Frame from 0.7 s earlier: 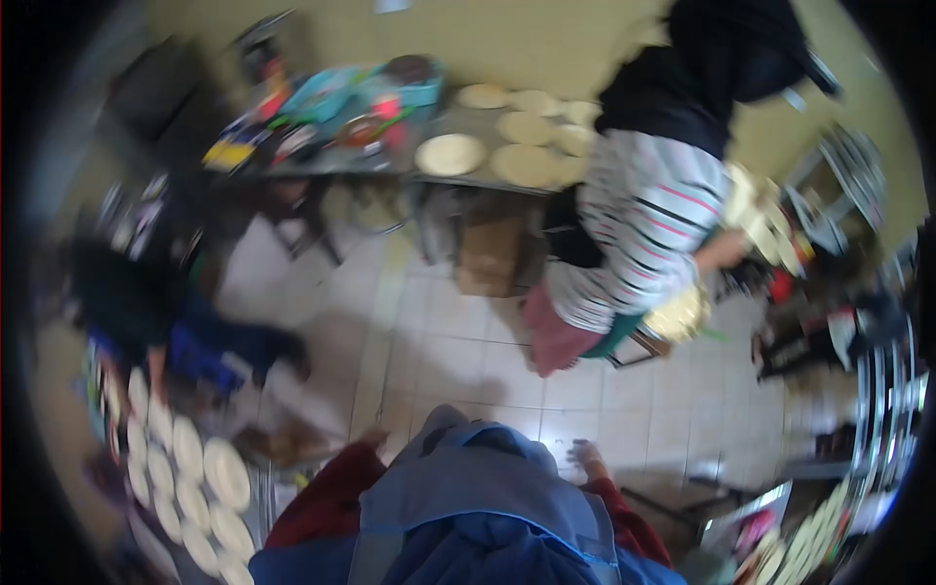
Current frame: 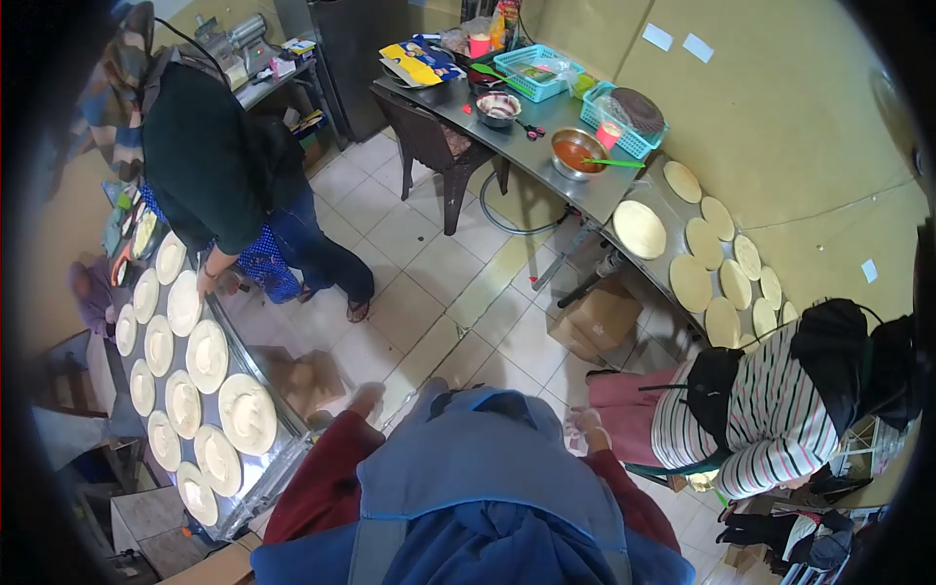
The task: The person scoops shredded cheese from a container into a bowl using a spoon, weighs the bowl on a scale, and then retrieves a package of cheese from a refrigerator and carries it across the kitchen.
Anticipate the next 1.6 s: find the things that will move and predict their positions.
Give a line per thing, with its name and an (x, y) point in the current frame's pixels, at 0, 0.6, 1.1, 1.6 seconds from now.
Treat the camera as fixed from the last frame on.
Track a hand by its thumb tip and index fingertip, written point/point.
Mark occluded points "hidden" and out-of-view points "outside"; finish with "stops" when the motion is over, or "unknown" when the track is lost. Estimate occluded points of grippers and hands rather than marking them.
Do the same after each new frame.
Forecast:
left hand: (384, 397)/(384, 396) (366, 315)/(370, 313) (366, 239)/(370, 243) (352, 190)/(355, 190)
right hand: (566, 416)/(563, 414) (541, 318)/(538, 322) (515, 233)/(514, 236) (506, 251)/(504, 253)

